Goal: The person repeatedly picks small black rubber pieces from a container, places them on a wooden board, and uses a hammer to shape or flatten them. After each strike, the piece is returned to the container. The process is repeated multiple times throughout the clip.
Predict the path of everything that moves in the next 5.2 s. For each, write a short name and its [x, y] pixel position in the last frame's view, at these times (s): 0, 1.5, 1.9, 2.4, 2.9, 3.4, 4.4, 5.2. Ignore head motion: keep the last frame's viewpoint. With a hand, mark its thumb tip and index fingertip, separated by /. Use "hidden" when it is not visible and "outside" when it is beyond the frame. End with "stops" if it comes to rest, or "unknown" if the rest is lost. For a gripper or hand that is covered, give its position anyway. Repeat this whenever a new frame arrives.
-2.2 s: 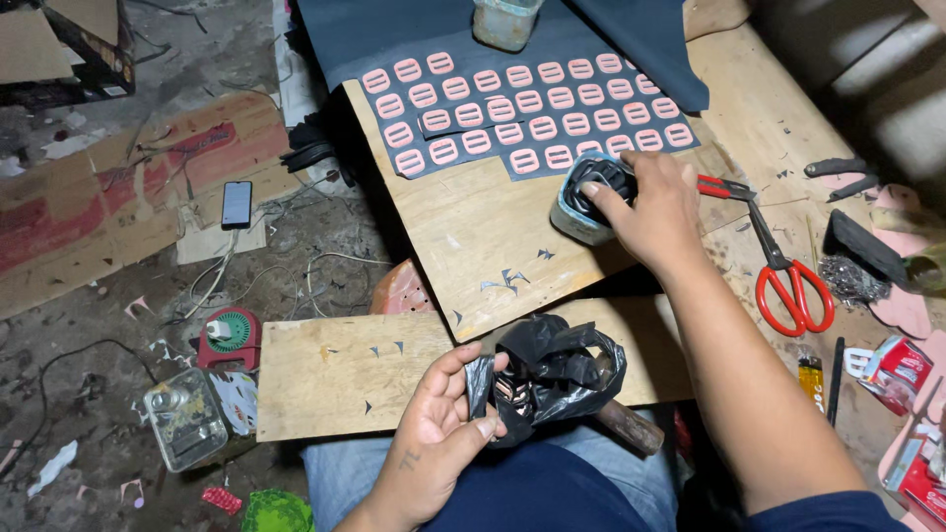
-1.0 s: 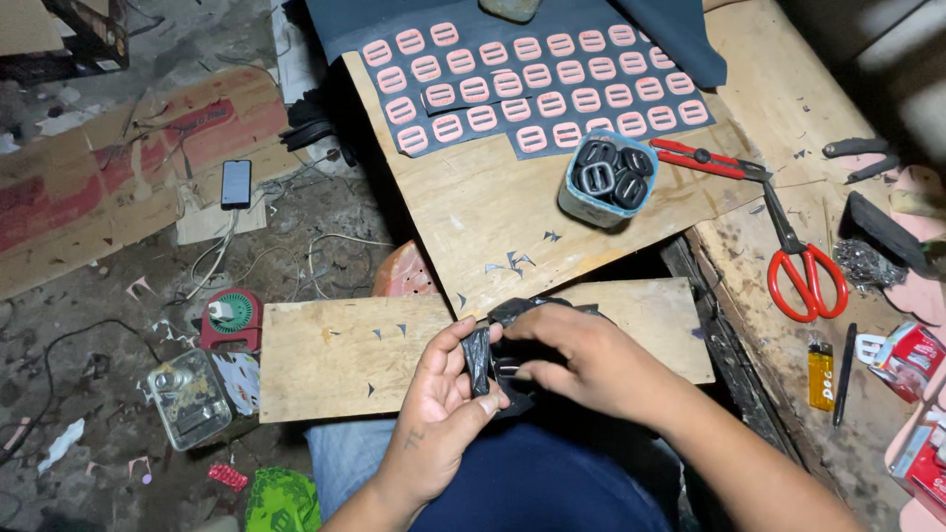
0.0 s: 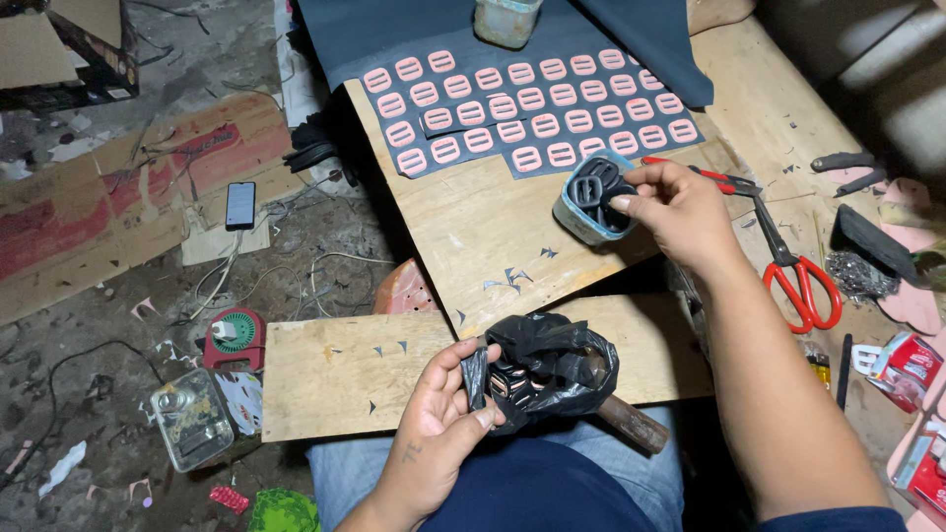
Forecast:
right hand: [616, 206]/[623, 184] [593, 353]/[586, 314] [646, 300]/[647, 269] [625, 210]/[627, 169] [627, 193]/[634, 177] [596, 219]/[604, 188] [571, 367]/[563, 336] [595, 180]/[604, 163]

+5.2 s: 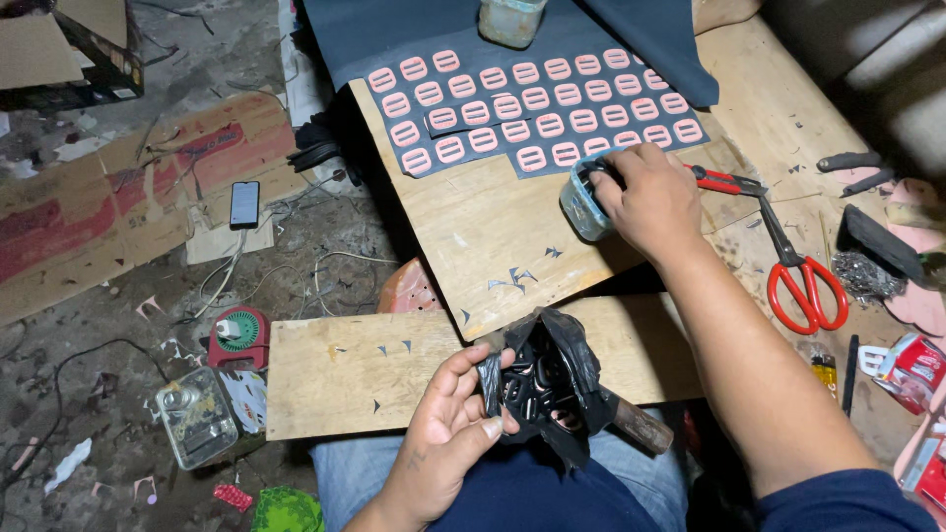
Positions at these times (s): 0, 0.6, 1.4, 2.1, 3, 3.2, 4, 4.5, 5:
small bunch of black buckles: hidden hidden hidden hidden [577, 270] [539, 355] hidden hidden hidden
right hand: [600, 179]/[609, 163] [585, 318]/[570, 298] [609, 217]/[625, 187] [591, 194]/[607, 176] [585, 288]/[589, 271] [539, 396]/[540, 356] [620, 217]/[629, 194] [600, 214]/[607, 180] [599, 223]/[603, 202]

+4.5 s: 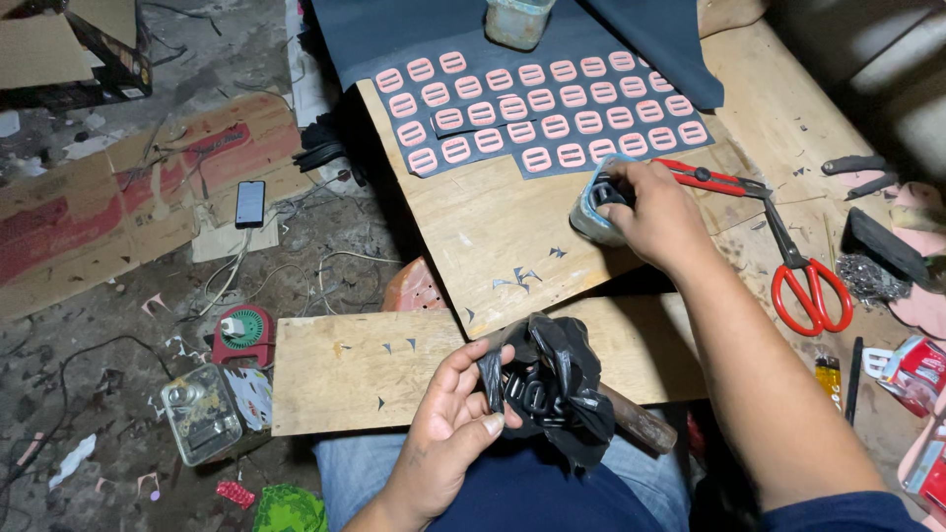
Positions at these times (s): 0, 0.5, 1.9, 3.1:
right hand: [605, 214]/[612, 181] [604, 223]/[608, 202] [631, 226]/[630, 192] [607, 250]/[615, 235]

